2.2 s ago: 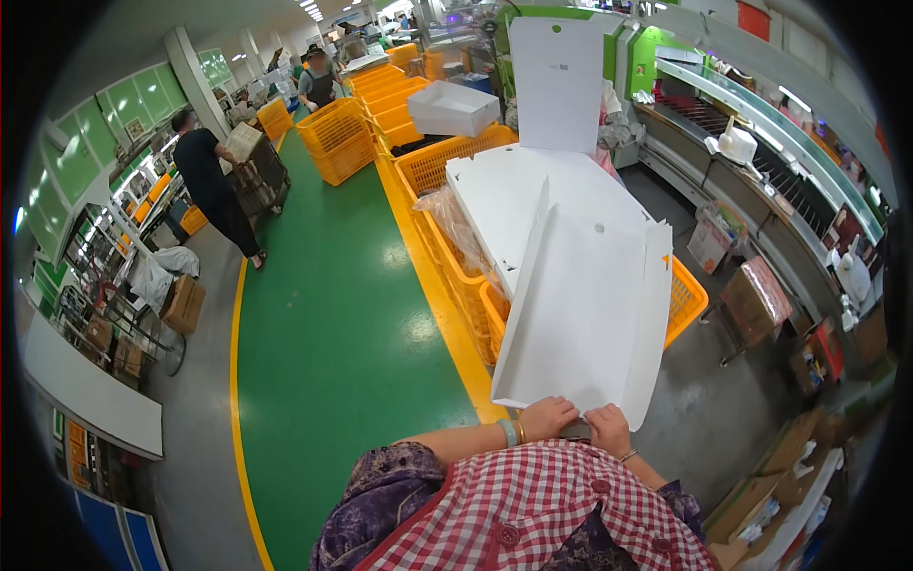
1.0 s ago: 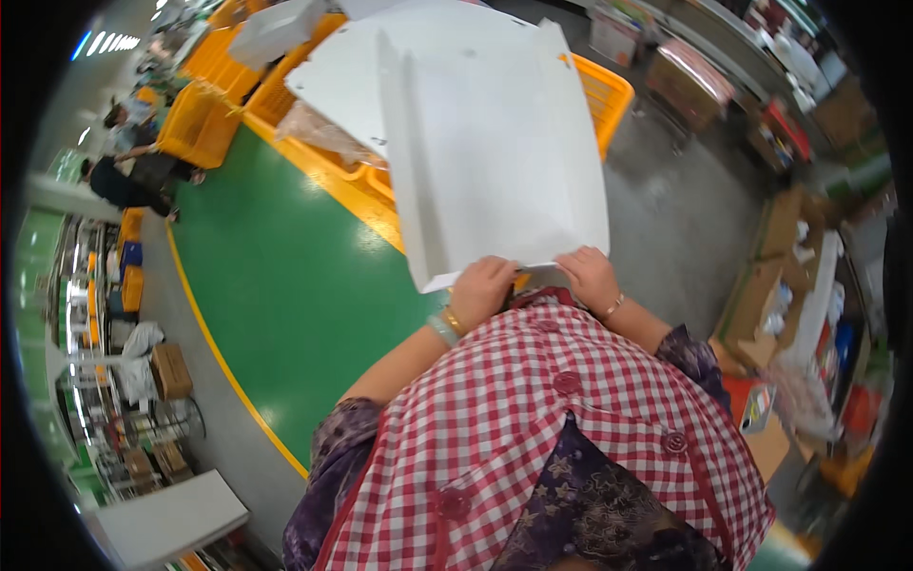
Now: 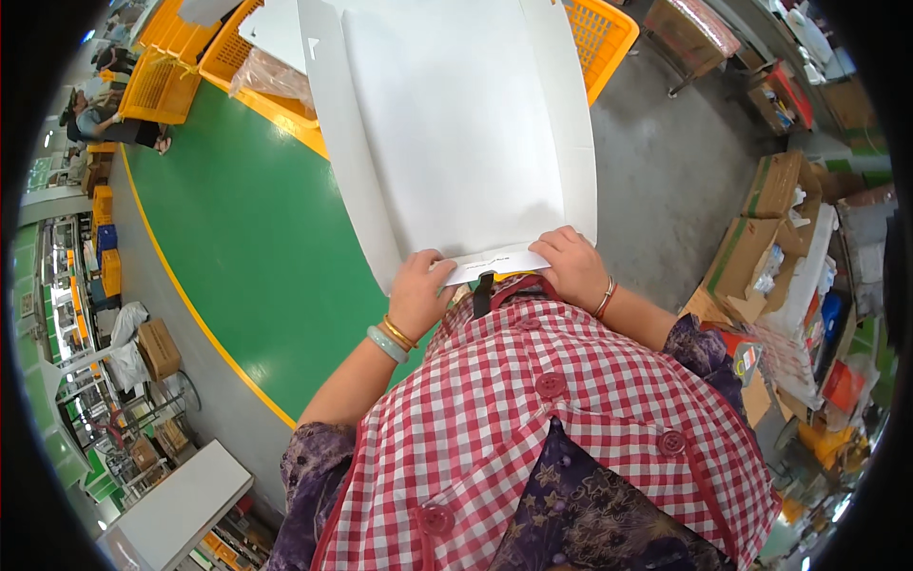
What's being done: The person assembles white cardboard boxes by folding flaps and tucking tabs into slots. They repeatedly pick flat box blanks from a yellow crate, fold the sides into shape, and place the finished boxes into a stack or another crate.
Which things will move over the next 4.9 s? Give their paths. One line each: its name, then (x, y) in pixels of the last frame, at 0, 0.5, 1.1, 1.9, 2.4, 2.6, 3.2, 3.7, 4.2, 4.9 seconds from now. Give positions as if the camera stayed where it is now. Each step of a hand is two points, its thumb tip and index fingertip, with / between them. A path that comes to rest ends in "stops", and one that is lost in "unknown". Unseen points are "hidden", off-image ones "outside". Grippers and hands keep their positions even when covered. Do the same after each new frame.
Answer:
white cardboard box: (456, 128) (459, 167) (469, 188) (473, 200) (473, 204) (474, 202) (468, 207) (445, 212) (453, 194) (448, 207)
left hand: (453, 282)/(451, 265) (427, 292)/(426, 277) (429, 306)/(431, 289) (420, 306)/(426, 290) (410, 309)/(420, 290) (406, 305)/(416, 284) (406, 305)/(406, 292) (395, 320)/(399, 309) (403, 295)/(406, 277) (391, 308)/(392, 293)
right hand: (541, 268)/(537, 250) (542, 273)/(536, 255) (552, 304)/(549, 281) (550, 312)/(556, 285) (550, 307)/(561, 288) (546, 309)/(559, 291) (540, 308)/(555, 295) (538, 308)/(553, 290) (549, 281)/(560, 260) (540, 295)/(553, 278)

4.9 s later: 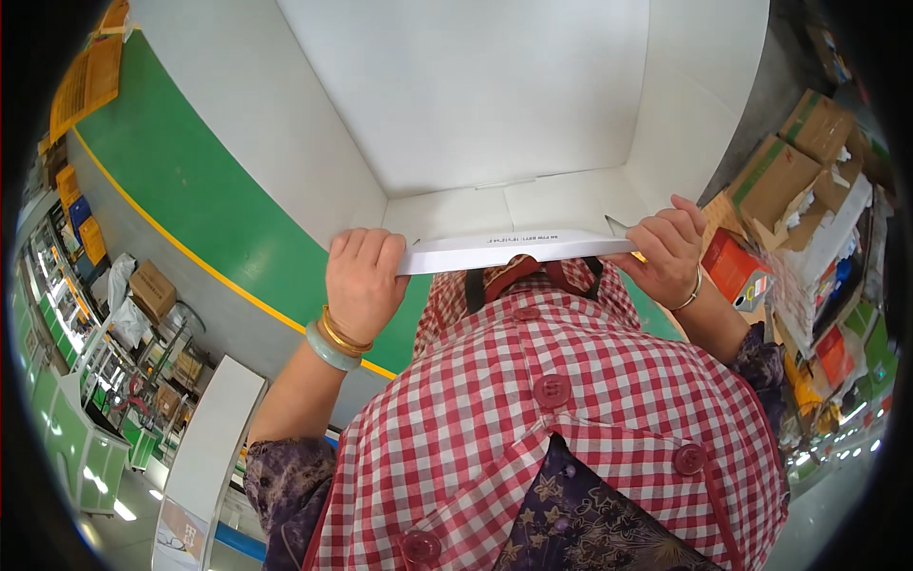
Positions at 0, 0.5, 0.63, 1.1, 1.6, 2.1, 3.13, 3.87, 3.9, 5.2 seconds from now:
white cardboard box: (478, 107) (477, 112) (476, 107) (477, 98) (479, 23) hidden (661, 393) (707, 387) (708, 386) (703, 350)
left hand: (399, 261)/(400, 247) (389, 277)/(389, 254) (385, 277)/(386, 253) (385, 272)/(402, 250) (388, 220)/(381, 194) unknown
right hand: (610, 252)/(634, 238) (609, 260)/(628, 230) (607, 262)/(624, 232) (627, 246)/(625, 227) (574, 202)/(575, 185) unknown

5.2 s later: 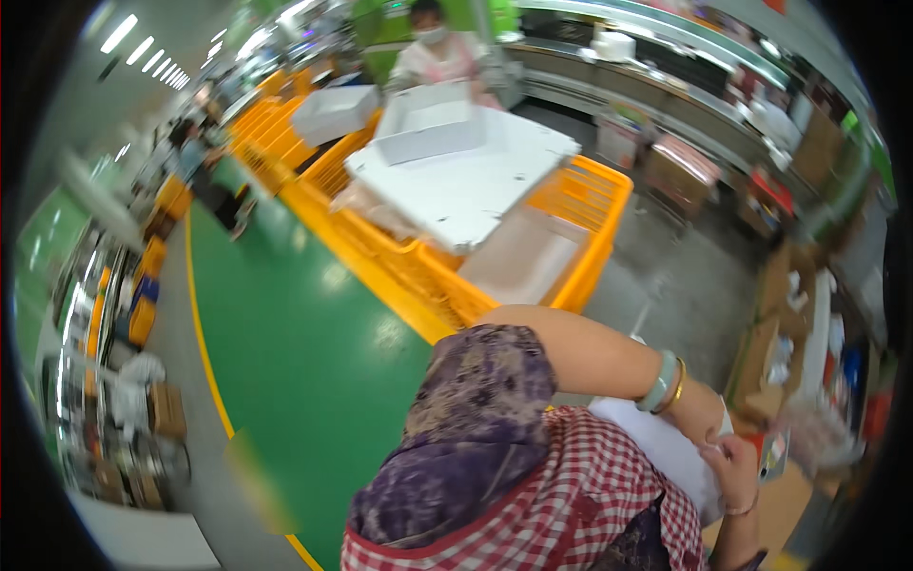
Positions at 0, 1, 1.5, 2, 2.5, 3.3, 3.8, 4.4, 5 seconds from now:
white cardboard box: (668, 450) (677, 425) (675, 435) (676, 423) (766, 328) (735, 137) (696, 95) (665, 157) (708, 189)
left hand: (695, 444)/(693, 441) (705, 434)/(697, 423) (695, 449)/(700, 435) (713, 446)/(699, 426) (753, 242)/(749, 256) (644, 193)/(662, 197) (604, 172)/(619, 169) (558, 208)/(556, 180) (670, 180)/(650, 181)
right hand: (705, 452)/(711, 454) (733, 438)/(732, 441) (731, 449)/(730, 460) (734, 435)/(738, 451) (844, 444)/(852, 422) (834, 270)/(808, 240) (790, 149)/(778, 135) (683, 78)/(664, 83) (701, 113)/(700, 116)

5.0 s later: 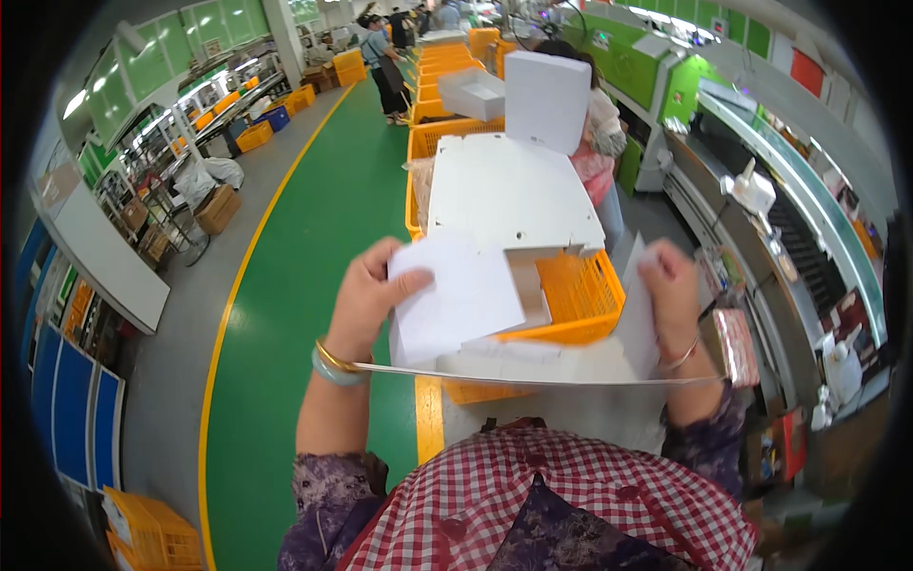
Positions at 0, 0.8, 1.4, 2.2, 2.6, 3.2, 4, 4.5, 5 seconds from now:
white cardboard box: (521, 335) (526, 360) (532, 351) (525, 352) (513, 352) (496, 336) (457, 331) (466, 340) (478, 338)
left hand: (428, 279)/(419, 269) (480, 362)/(474, 354) (505, 341)/(504, 339) (503, 376)/(497, 373) (451, 401)/(455, 347) (408, 403)/(426, 379) (385, 332)/(382, 338) (395, 358)/(390, 364) (414, 356)/(408, 354)
right hand: (635, 265)/(637, 271) (538, 345)/(546, 341) (537, 316)/(544, 312) (531, 378)/(540, 369) (585, 367)/(585, 337) (577, 390)/(567, 374) (523, 336)/(521, 299) (529, 379)/(545, 320) (541, 368)/(553, 316)

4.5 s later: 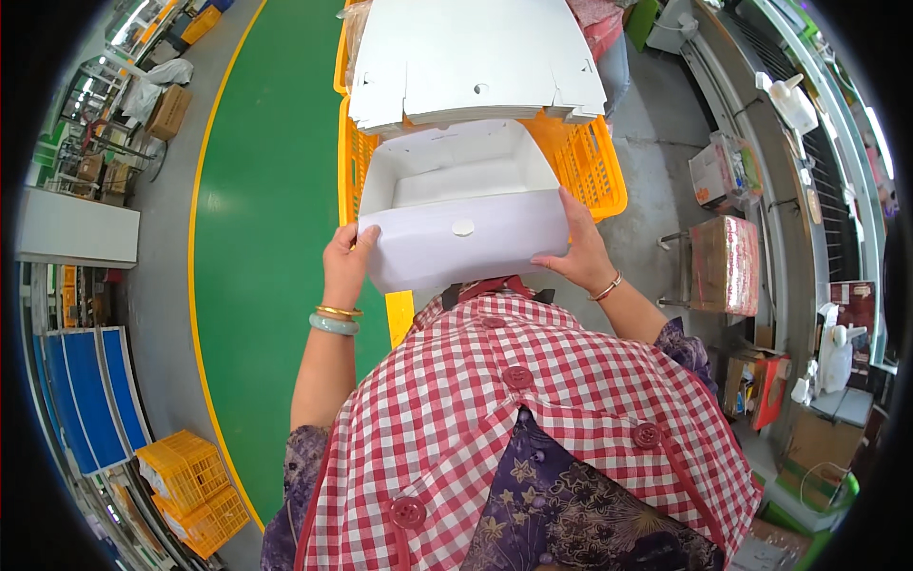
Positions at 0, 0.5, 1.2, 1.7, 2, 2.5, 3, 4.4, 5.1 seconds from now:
white cardboard box: (462, 207) (476, 203) (496, 193) (478, 209) (477, 231) (483, 227) (476, 230) (478, 220) (479, 228)
left hand: (375, 233)/(370, 239) (399, 227)/(391, 224) (423, 160)/(417, 173) (408, 228)/(389, 206) (401, 257)/(373, 231) (472, 234)/(458, 196) (518, 192)/(509, 183) (416, 239)/(408, 242) (445, 244)/(434, 229)
right hand: (537, 257)/(563, 188) (550, 242)/(570, 183) (560, 203)/(592, 157) (543, 209)/(580, 161) (546, 232)/(576, 180) (539, 246)/(565, 194) (531, 255)/(555, 200) (512, 238)/(524, 218) (526, 264)/(522, 243)

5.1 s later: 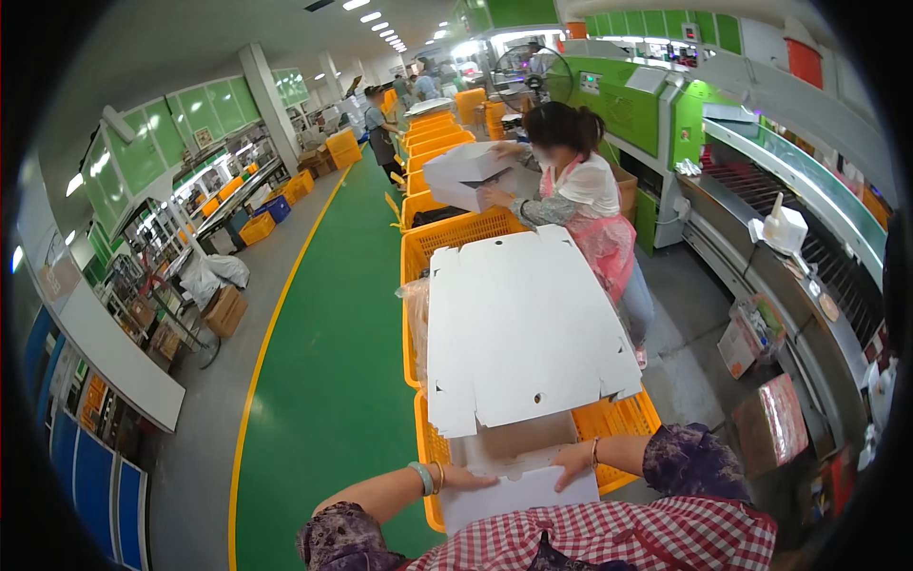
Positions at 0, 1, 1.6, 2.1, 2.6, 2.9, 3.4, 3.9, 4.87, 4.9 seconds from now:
white cardboard box: (519, 471) (527, 504) (518, 501) (507, 482) (512, 476) (510, 481) stops
left hand: (493, 484)/(485, 475) outside/(480, 563) outside (482, 570)/(481, 564) (485, 565)/(483, 560) (488, 570)/(482, 566) outside/(469, 569) stops
right hand: (556, 491)/(554, 478) outside/(580, 563) outside/(585, 568) (572, 551)/(569, 544) (573, 550)/(575, 538) (584, 554)/(584, 544) (587, 557)/(587, 548) stops

